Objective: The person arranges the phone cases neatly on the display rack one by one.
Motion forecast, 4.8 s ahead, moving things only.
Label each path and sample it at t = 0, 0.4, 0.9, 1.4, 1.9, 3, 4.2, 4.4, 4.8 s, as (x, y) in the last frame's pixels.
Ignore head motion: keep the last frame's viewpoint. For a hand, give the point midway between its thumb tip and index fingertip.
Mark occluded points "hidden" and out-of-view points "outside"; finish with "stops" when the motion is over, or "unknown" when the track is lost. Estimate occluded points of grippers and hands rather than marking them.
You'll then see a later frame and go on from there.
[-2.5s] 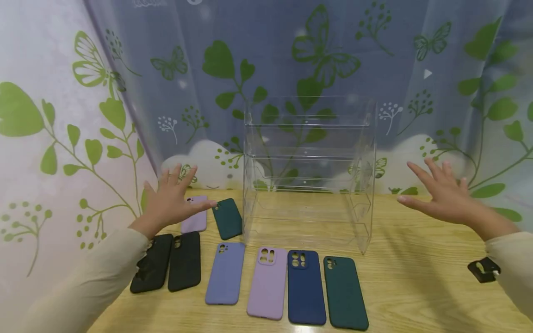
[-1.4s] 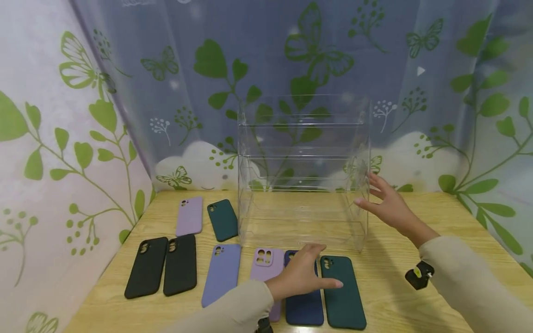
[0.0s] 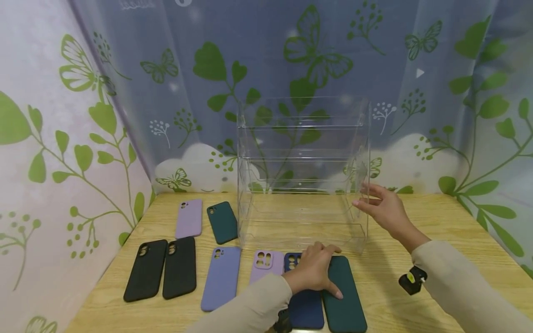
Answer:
dark green phone case: (345, 295) (339, 284) (333, 284) (317, 220) (309, 150) (328, 88) (331, 101) (331, 97) (310, 88)
left hand: (339, 266) (335, 251) (326, 248) (308, 199) (294, 134) (313, 79) (320, 101) (321, 95) (319, 102)

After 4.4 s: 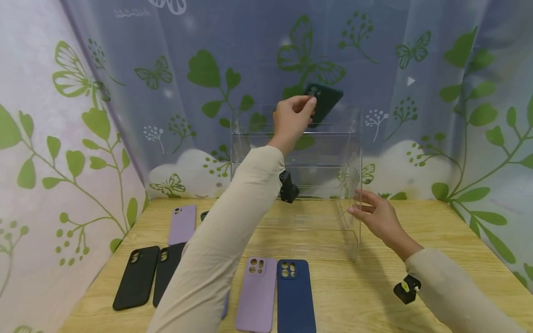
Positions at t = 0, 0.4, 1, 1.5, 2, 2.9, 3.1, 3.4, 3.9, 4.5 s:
dark green phone case: (322, 104) (302, 95) (305, 95) (305, 99) (307, 99) (317, 100) stops
navy blue phone case: (296, 297) (296, 297) (296, 297) (296, 297) (296, 297) (296, 297) (296, 297) (296, 297) (296, 297) (303, 307)
left hand: (313, 102) (312, 108) (305, 118) (305, 120) (304, 130) (297, 153) (291, 186) (285, 240) (292, 274) (299, 279)

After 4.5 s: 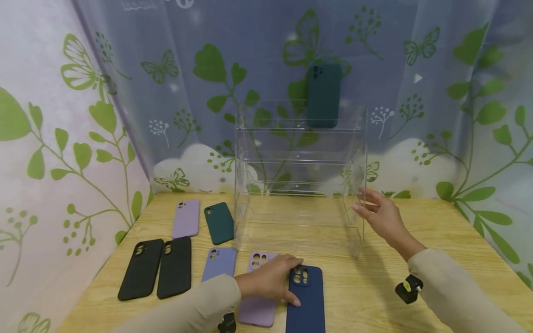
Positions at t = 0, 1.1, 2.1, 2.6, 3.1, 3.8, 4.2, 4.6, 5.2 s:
navy blue phone case: (306, 302) (305, 290) (288, 222) (276, 160) (270, 102) (270, 82) (273, 94) stops
left hand: (302, 274) (297, 253) (276, 191) (261, 132) (253, 75) (255, 66) (262, 80) (260, 81) (264, 92)

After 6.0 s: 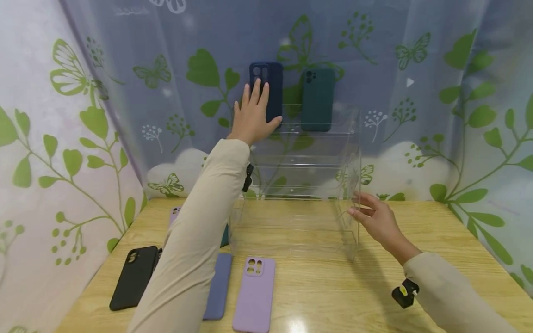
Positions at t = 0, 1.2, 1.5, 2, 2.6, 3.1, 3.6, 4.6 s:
left hand: (276, 103) (275, 108) (276, 108) (260, 103) (247, 168) (261, 239) (262, 267) (273, 270)

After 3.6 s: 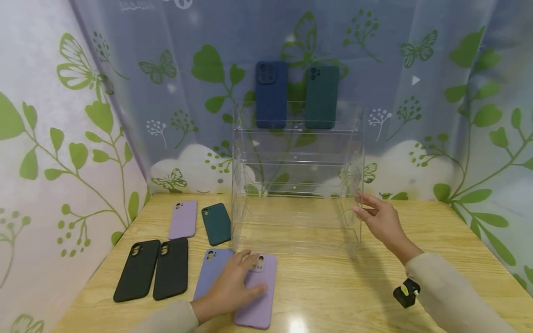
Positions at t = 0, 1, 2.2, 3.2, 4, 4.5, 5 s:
large pink-lilac phone case: (258, 291) (263, 295) (282, 179) (308, 117) (309, 125) (313, 122) (319, 125)
left hand: (264, 263) (275, 267) (288, 155) (310, 108) (313, 118) (318, 132) (324, 137)

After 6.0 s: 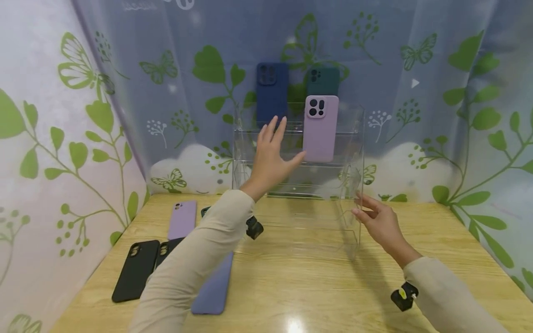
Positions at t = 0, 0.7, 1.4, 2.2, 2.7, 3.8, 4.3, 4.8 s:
periwinkle blue phone case: (216, 290) (216, 290) (215, 282) (204, 262) (209, 226) (250, 133) (263, 111) (263, 120)
left hand: (294, 137) (228, 214) (228, 258) (218, 234) (225, 199) (259, 112) (266, 96) (266, 107)

